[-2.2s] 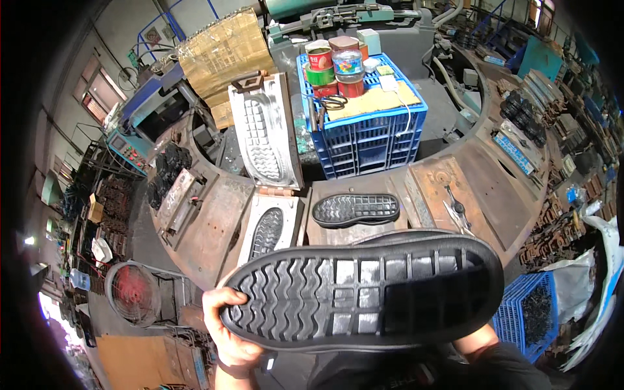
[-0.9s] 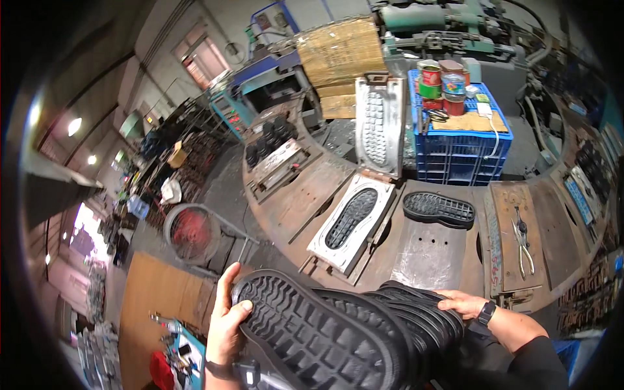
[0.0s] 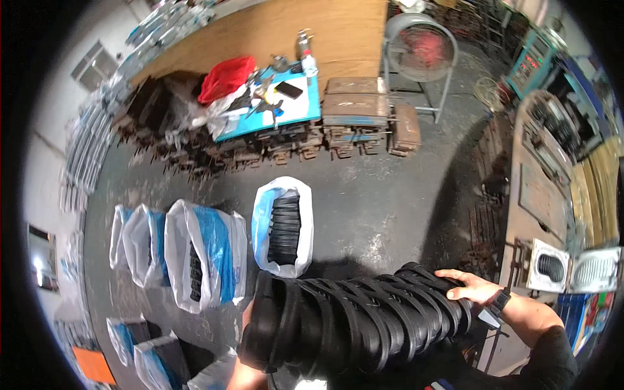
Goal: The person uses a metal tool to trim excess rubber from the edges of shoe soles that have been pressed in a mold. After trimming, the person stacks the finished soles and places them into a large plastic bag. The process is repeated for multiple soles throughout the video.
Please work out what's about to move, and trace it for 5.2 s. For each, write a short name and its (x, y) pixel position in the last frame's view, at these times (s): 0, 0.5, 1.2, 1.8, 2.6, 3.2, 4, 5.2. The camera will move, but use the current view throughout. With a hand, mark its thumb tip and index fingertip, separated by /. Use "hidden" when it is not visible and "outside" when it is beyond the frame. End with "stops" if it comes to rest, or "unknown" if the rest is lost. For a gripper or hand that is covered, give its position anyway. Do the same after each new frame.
stack of black rubber soles: (356, 320) (290, 286) (279, 234) (281, 227) (273, 220) (277, 232) (277, 234) (271, 236)
white and blue plastic bag: (283, 226) (283, 226) (283, 226) (283, 226) (273, 204) (253, 200) (250, 204) (272, 233)
left hand: (266, 309)/(274, 302) (251, 322)/(255, 317) (274, 280)/(274, 278) (267, 243)/(260, 236) (293, 196)/(288, 192) (297, 200)/(295, 198) (292, 193)/(281, 190) (291, 266)/(292, 267)
right hand: (448, 296)/(436, 275) (337, 222)/(334, 216) (282, 191)/(270, 184) (292, 200)/(288, 188) (304, 187)/(305, 187) (269, 191)/(273, 187) (263, 185)/(260, 184) (294, 261)/(288, 257)

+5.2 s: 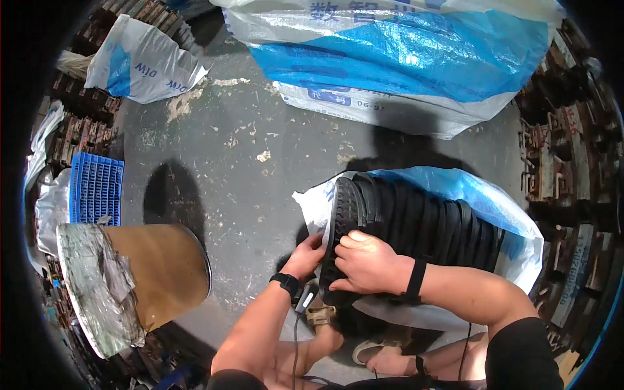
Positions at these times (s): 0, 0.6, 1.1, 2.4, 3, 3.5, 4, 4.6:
stack of black rubber soles: (414, 234) (413, 228) (415, 234) (414, 250) (412, 250) (409, 254) (409, 251) (419, 251)
white and blue plastic bag: (424, 244) (416, 244) (420, 246) (418, 236) (403, 257) (400, 258) (408, 249) (420, 256)
left hand: (329, 241)/(327, 233) (310, 244)/(298, 241) (309, 248)/(301, 250) (292, 174)/(287, 176) (274, 268)/(271, 269) (273, 279)/(269, 279) (296, 263)/(291, 258) (307, 223)/(296, 195)
right hand: (334, 288)/(348, 267) (317, 269)/(333, 248) (316, 263)/(325, 255) (324, 257)/(329, 258) (331, 263)/(336, 258) (317, 267)/(321, 260) (325, 284)/(327, 250) (336, 258)/(339, 226)

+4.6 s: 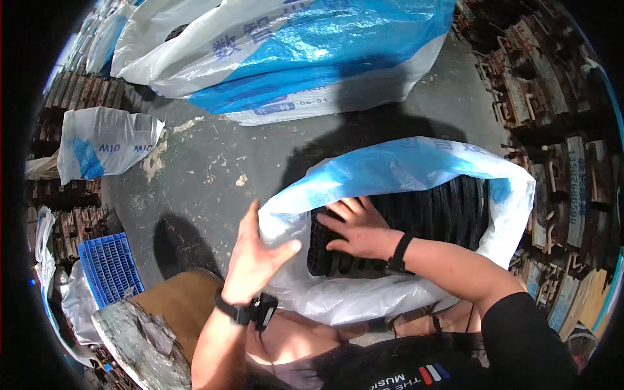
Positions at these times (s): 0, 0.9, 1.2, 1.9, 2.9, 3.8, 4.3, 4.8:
stack of black rubber soles: (405, 219) (431, 233) (431, 233) (431, 233) hidden hidden hidden hidden
white and blue plastic bag: (398, 229) (398, 229) (409, 235) outside stops
left hand: (287, 233)/(271, 212) (274, 217)/(268, 211) (261, 235)/(258, 223) (250, 204)/(247, 204) outside unknown
right hand: (330, 251)/(322, 222) (502, 201)/(526, 188) (532, 217)/(529, 207) (527, 254)/(537, 224) unknown

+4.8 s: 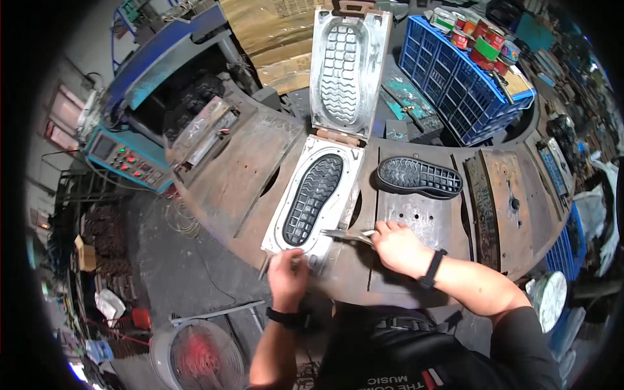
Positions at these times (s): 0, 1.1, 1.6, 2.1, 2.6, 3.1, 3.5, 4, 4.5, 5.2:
metal pliers: (351, 236) (387, 237) (334, 229) (355, 197) (353, 184) (338, 191) (325, 280) (459, 330) (429, 372) outside
black rubber sole: (313, 199) (313, 199) (313, 199) (313, 199) (312, 198) (311, 200) (302, 236) (393, 296) (430, 258) (418, 220)
hinged metal sole mold: (333, 144) (333, 144) (333, 144) (333, 144) (333, 144) (333, 144) (333, 144) (333, 144) (333, 144) (349, 113)
left hand: (303, 258)/(299, 253) (298, 224)/(298, 210) (304, 211)/(305, 200) (324, 207)/(323, 191) (314, 174)/(318, 169) (319, 180)/(324, 155) (280, 234)/(299, 228) (383, 296)/(387, 278) (403, 279)/(408, 245) (380, 82)/(383, 45)
right hand: (378, 247)/(382, 241) (399, 261)/(404, 259) (361, 251)/(366, 243) (355, 220)/(362, 229) (356, 202)/(362, 211) (342, 215)/(352, 223) (338, 310)/(349, 305) (441, 354)/(447, 340) outside outside

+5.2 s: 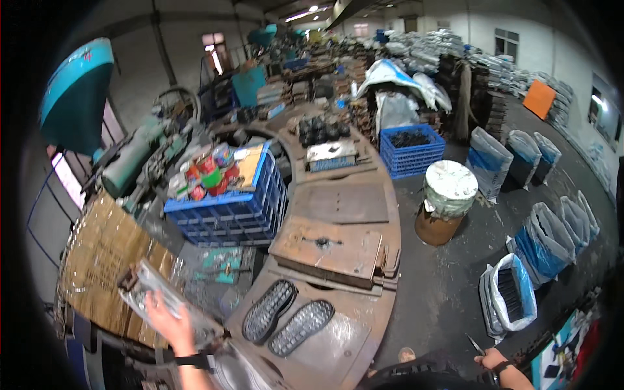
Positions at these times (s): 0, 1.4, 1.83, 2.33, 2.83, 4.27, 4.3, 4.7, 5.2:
metal pliers: (478, 348) (439, 288) (460, 299) (424, 334) (469, 345) (440, 283) (439, 278) (430, 225) (423, 137)
hinged metal sole mold: (195, 331) outside outside (239, 389) stops
left hand: (179, 307)/(155, 289) outside outside outside outside (431, 274)/(436, 280) (428, 271)/(433, 276) (404, 262)/(394, 256) (391, 262)/(389, 271)
right hand: (476, 359)/(481, 362) (448, 295)/(453, 291) (468, 303)/(473, 300) (431, 341)/(437, 341) (470, 354)/(474, 354) (446, 268)/(438, 265) (444, 265)/(438, 261) (435, 219)/(428, 216) (430, 145)/(428, 145)

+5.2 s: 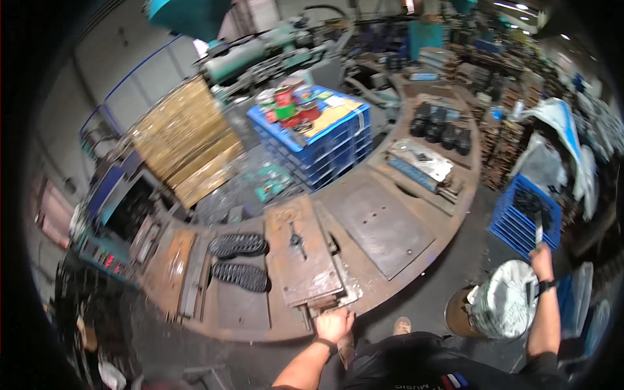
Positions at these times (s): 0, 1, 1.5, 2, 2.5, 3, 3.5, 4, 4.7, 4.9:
metal pliers: (538, 234) (367, 326) (347, 336) (377, 340) (350, 325) hidden hidden hidden hidden hidden
rusty metal mold with lever handle: (302, 252) (302, 252) (302, 252) (302, 252) (305, 253) (287, 260) (260, 271) (225, 268) (190, 266) (181, 268)
left hand: (354, 314)/(344, 317) (312, 320)/(320, 327) (306, 315)/(310, 325) (344, 315)/(338, 304) (345, 317)/(341, 315) (319, 331)/(318, 331) (285, 344)/(283, 341) (239, 338)/(236, 336) (199, 329)/(198, 324) (186, 329)/(189, 325)
right hand: (534, 251)/(533, 248) (370, 335)/(377, 340) (354, 352)/(358, 357) (382, 354)/(388, 349) (345, 331)/(351, 336) (316, 335)/(312, 333) (287, 349)/(285, 348) (241, 342)/(241, 343) (194, 330)/(194, 334) (174, 336)/(174, 335)

